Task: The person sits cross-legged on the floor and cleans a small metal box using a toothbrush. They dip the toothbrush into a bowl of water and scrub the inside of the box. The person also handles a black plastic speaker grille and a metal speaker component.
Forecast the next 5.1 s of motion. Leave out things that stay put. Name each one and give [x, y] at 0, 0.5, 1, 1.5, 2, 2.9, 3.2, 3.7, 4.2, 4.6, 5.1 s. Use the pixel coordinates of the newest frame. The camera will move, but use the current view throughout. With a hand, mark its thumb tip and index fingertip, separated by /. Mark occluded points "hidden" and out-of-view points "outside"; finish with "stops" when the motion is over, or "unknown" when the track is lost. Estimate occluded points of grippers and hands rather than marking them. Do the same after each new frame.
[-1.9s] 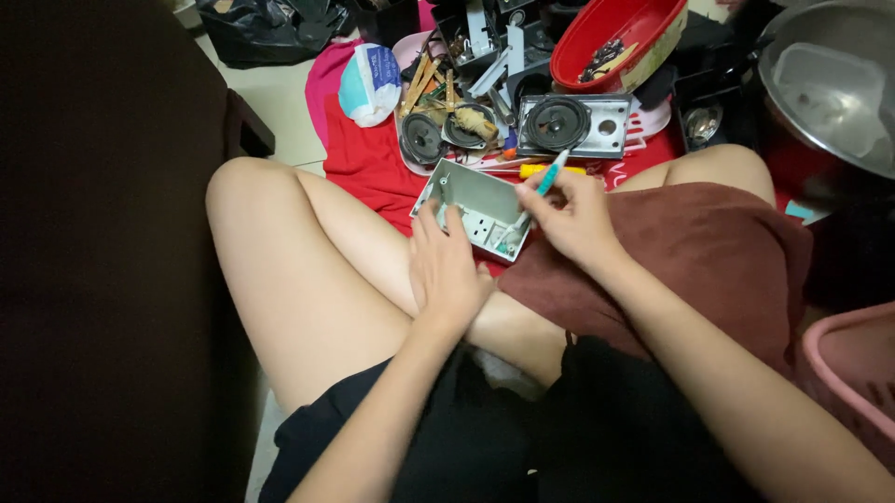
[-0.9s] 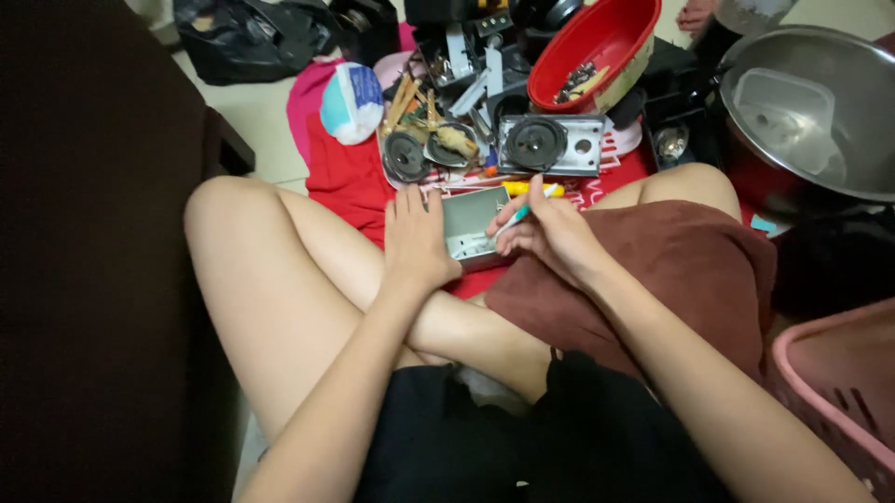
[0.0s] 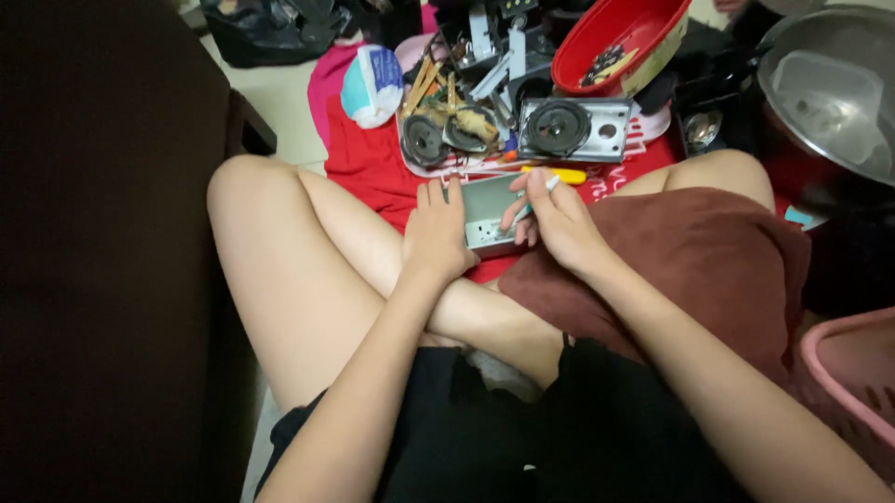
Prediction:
teal and white toothbrush: [526, 208] [534, 204] [544, 203] [528, 219] [523, 223] [529, 224] [562, 209] [544, 214] [527, 225] [543, 219] [559, 226]
left hand: [474, 264]/[451, 182] [473, 268]/[450, 180] [473, 267]/[452, 180] [472, 269]/[452, 182] [470, 264]/[451, 178] [469, 266]/[450, 181] [470, 266]/[450, 181] [467, 264]/[448, 181] [465, 263]/[446, 181] [459, 274]/[451, 194] [291, 263]/[305, 235]
right hand: [537, 170]/[514, 187] [545, 158]/[518, 186] [554, 158]/[528, 193] [508, 195]/[503, 226] [510, 190]/[501, 224] [512, 187]/[505, 220] [569, 153]/[548, 194] [527, 175]/[517, 215] [507, 190]/[498, 223] [527, 183]/[519, 217] [545, 188]/[536, 218]

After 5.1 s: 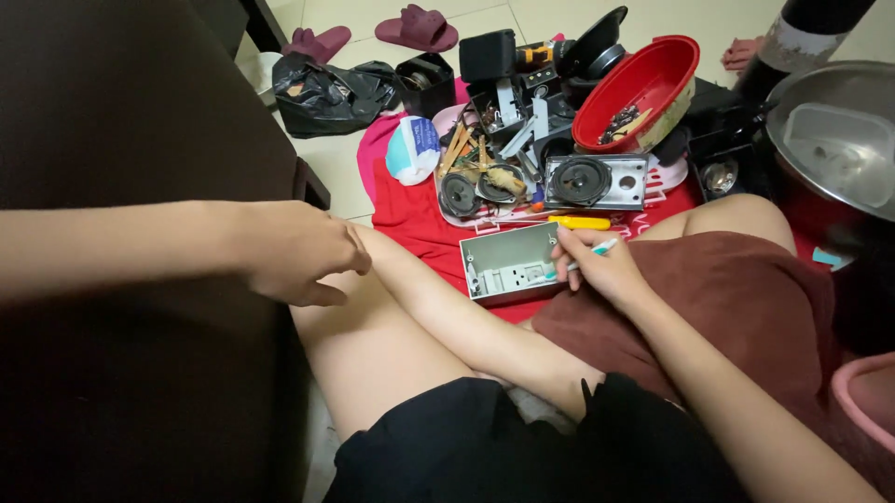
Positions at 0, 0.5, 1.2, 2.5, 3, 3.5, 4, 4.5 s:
teal and white toothbrush: [576, 263] [583, 261] [560, 253] [531, 266] [524, 272] [531, 287] [529, 239] [539, 249]
left hand: [337, 295]/[349, 272] [420, 270]/[421, 250] [371, 312]/[370, 288] [403, 311]/[415, 280] [401, 296]/[419, 257] [445, 315]/[447, 207] [448, 303]/[452, 212] [460, 308]/[460, 209]
right hand: [561, 229]/[554, 256] [562, 235]/[558, 255] [573, 221]/[550, 245] [521, 278]/[515, 271] [524, 280]/[513, 276] [523, 300]/[517, 295] [538, 212]/[510, 231] [542, 231]/[535, 243]

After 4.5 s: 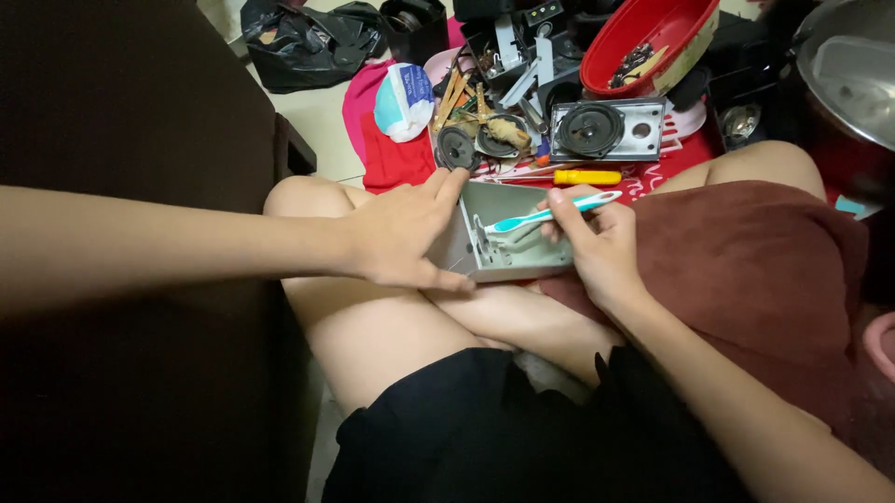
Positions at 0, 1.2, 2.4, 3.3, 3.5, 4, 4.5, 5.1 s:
small grey open box: [503, 232] [498, 231] [523, 219] [520, 208] [523, 206] stops
teal and white toothbrush: [548, 215] [572, 221] [546, 223] [527, 215] [521, 217] stops
left hand: [463, 284]/[459, 173] [475, 254]/[462, 183] [501, 277]/[467, 206] [494, 262]/[459, 199] [493, 261]/[458, 198] [518, 255]/[466, 212] [504, 242]/[489, 249] [503, 243]/[489, 247]
right hand: [552, 194]/[543, 208] [582, 189]/[556, 218] [541, 210]/[544, 207] [541, 190]/[531, 198] [528, 200]/[523, 207] [530, 200]/[517, 209] [513, 199]/[506, 216] [516, 197]/[510, 216]

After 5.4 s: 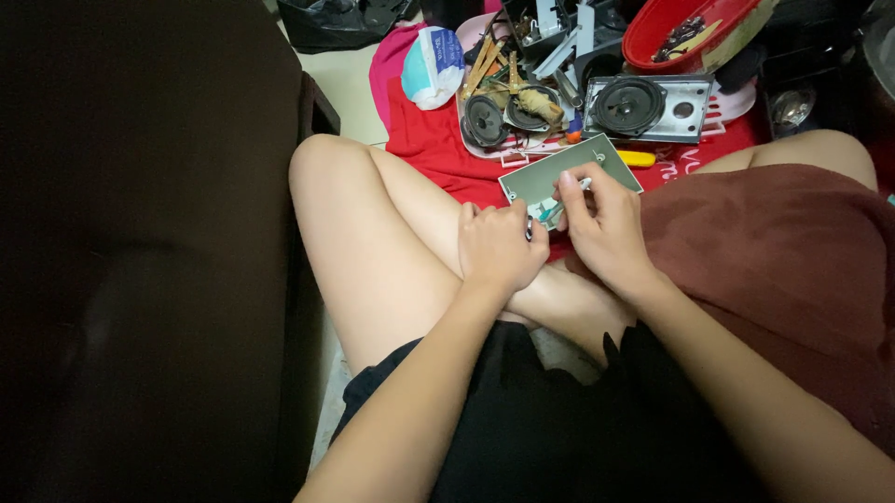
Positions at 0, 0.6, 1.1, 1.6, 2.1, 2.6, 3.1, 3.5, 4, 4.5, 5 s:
teal and white toothbrush: [562, 204] [563, 196] [564, 198] [562, 201] [563, 202] [563, 209] [560, 209] [558, 214] [562, 217] [592, 189] [568, 200]
right hand: [567, 173]/[555, 190] [572, 166]/[558, 186] [575, 168]/[561, 188] [570, 174]/[560, 189] [561, 190]/[555, 203] [551, 208]/[550, 214] [549, 208]/[540, 211] [549, 212]/[542, 213] [545, 211]/[535, 217] [616, 160]/[601, 163] [570, 180]/[558, 198]

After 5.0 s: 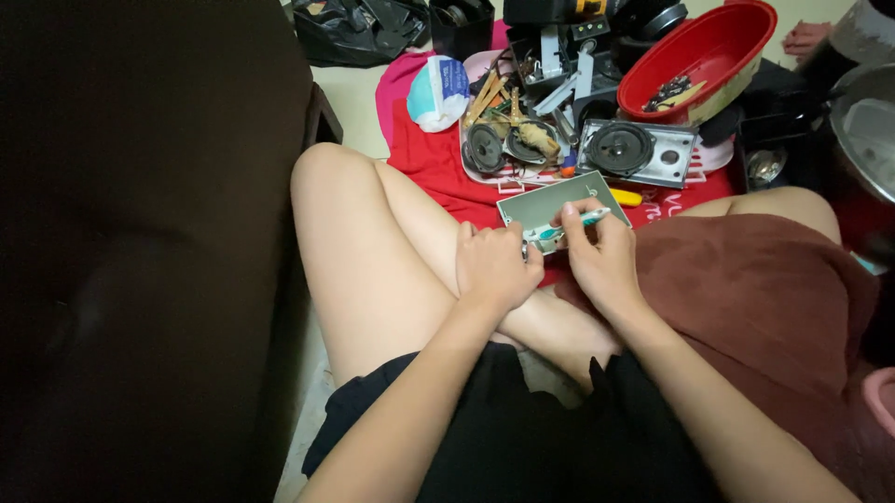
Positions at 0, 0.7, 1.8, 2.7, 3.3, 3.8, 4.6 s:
right hand: [570, 207]/[557, 224] [574, 210]/[572, 210] [569, 213]/[563, 217] [580, 206]/[573, 213] [576, 206]/[570, 216] [574, 208]/[567, 216] [570, 211]/[564, 222]

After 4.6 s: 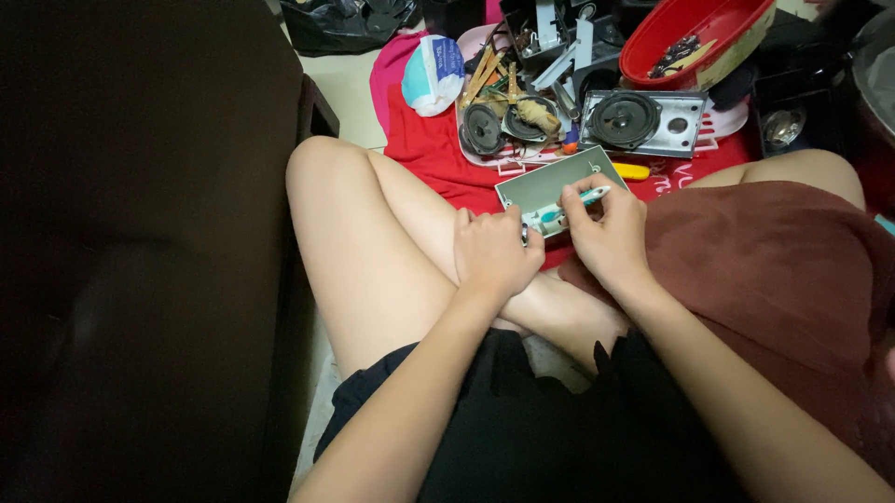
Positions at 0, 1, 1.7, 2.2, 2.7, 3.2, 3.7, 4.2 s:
right hand: [568, 192]/[562, 203] [567, 195]/[561, 204] [565, 199]/[559, 207] [568, 199]/[561, 207] [578, 200]/[570, 207] [576, 199]/[579, 192] [589, 183]/[585, 181] [568, 195]/[561, 199]

